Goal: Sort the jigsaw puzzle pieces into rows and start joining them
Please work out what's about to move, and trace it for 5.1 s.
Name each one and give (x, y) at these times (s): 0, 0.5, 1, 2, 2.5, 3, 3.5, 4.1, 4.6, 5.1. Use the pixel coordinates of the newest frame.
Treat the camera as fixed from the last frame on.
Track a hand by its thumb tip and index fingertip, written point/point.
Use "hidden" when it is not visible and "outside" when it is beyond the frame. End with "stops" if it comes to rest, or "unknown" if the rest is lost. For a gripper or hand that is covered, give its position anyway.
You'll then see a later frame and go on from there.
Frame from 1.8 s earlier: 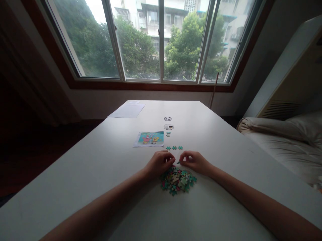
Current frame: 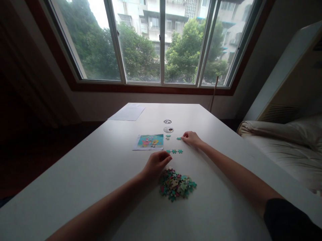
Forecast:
teal jigsaw piece: (179, 139) (173, 136) stops
green patterned jigsaw piece: hidden hidden hidden (177, 174) (178, 172) (179, 161) (180, 164) (179, 157) (177, 144) (169, 144)
left hand: (172, 157)/(171, 161) (172, 158)/(171, 161) (172, 158)/(171, 161) (167, 164)/(168, 167) (171, 167)/(172, 170) (173, 161)/(173, 164) (178, 162)/(177, 167) (175, 160)/(175, 163) (166, 162)/(167, 164) (162, 164)/(163, 166)
right hand: (182, 137)/(183, 138) (175, 136)/(175, 136) (175, 134)/(174, 134) (179, 177)/(178, 174) (180, 176)/(180, 173) (183, 164)/(183, 163) (184, 166)/(182, 166) (182, 159)/(183, 162) (179, 145)/(180, 147) (172, 143)/(172, 142)

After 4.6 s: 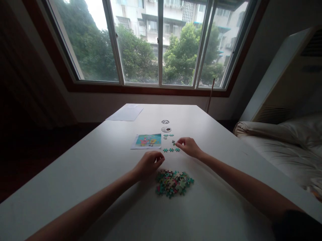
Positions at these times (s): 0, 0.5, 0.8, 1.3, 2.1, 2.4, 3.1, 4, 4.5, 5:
green patterned jigsaw piece: (174, 143) (167, 143) stops
teal patterned jigsaw piece: hidden hidden hidden hidden (168, 169) (168, 165) (168, 165) (176, 155) (176, 153) (171, 160)
left hand: (163, 159)/(164, 162) (160, 162)/(161, 164) (159, 162)/(160, 164) (160, 161)/(161, 163) (161, 164)/(162, 167) (163, 165)/(164, 168) (166, 166)/(165, 170) (164, 164)/(164, 167) (163, 163)/(164, 166) (159, 163)/(162, 164)
right hand: (176, 144)/(177, 146) (169, 142)/(169, 142) (167, 144)/(166, 143) (167, 142)/(166, 141) (171, 170)/(171, 170) (172, 164)/(171, 165) (174, 165)/(174, 167) (180, 156)/(180, 158) (180, 155)/(180, 157) (178, 159)/(177, 160)

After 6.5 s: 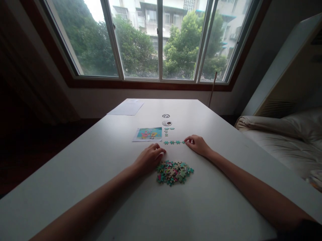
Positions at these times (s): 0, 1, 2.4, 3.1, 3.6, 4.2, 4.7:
green jigsaw piece: hidden (184, 165) (172, 160) (177, 143) (176, 134) (172, 135) (171, 135)
left hand: (161, 155)/(167, 153) (162, 155)/(166, 155) (169, 159)/(168, 163) (165, 152)/(165, 155) stops
right hand: (187, 142)/(185, 142) (186, 166)/(184, 163) (175, 159)/(176, 160) (181, 144)/(181, 146) (179, 133)/(180, 135) (173, 135)/(173, 134) (172, 134)/(171, 134)

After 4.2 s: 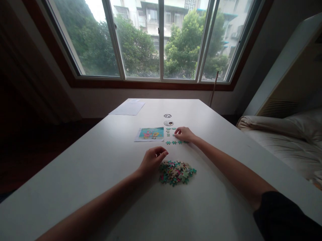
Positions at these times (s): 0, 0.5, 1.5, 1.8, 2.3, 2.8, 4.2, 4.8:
pink and teal jigsaw piece: hidden hidden (179, 159) (177, 161) (176, 156) (176, 155) (171, 144) (169, 147)
left hand: (167, 152)/(168, 156) (167, 152)/(168, 155) (169, 154)/(169, 157) (173, 159)/(173, 162) (172, 156)/(172, 159) (172, 155)/(172, 158) (162, 149)/(163, 148) (161, 152)/(166, 147)
right hand: (175, 135)/(175, 134) (174, 134)/(173, 134) (182, 160)/(182, 161) (181, 161)/(181, 162) (181, 155)/(180, 158) (181, 155)/(180, 157) (175, 145)/(175, 146) (173, 146)/(172, 147)

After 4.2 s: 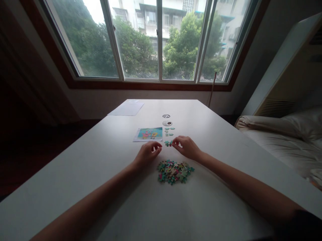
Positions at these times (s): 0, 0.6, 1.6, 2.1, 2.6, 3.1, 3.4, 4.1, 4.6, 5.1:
green jigsaw piece: hidden hidden (184, 163) (182, 157) (177, 152) (175, 153) (180, 146) (179, 141) (172, 129) (171, 131)
left hand: (161, 149)/(162, 148) (160, 152)/(165, 147) (160, 151)/(165, 148) (160, 151)/(165, 148) (175, 153)/(174, 157) (173, 153)/(172, 156) (166, 148)/(165, 151) (164, 148)/(163, 152) stops
right hand: (174, 145)/(173, 146) (171, 146)/(170, 147) (188, 166)/(183, 164) (185, 156)/(185, 157) (179, 153)/(180, 157) (177, 157)/(177, 159) (183, 150)/(182, 151) (182, 144)/(182, 145) (175, 130)/(175, 131) (174, 131)/(173, 130)

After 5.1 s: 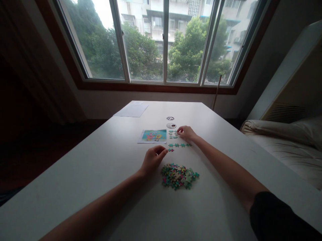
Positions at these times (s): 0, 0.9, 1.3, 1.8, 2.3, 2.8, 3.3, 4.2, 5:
dark green jigsaw piece: hidden hidden (193, 173) (184, 166) (180, 163) (180, 158) (183, 152) (172, 155) (171, 156)
left hand: (167, 150)/(167, 154) (168, 150)/(168, 154) (168, 151)/(168, 155) (177, 163)/(178, 166) (178, 163)/(177, 166) (179, 158)/(178, 160) (169, 150)/(169, 154) (165, 158)/(171, 156) (166, 157)/(170, 158)
right hand: (178, 133)/(177, 133) (179, 144)/(179, 145) (196, 178)/(192, 173) (186, 166)/(185, 166) (183, 163)/(182, 164) (184, 159)/(184, 161) (187, 153)/(187, 154) (176, 155)/(175, 155) (185, 167)/(184, 165)

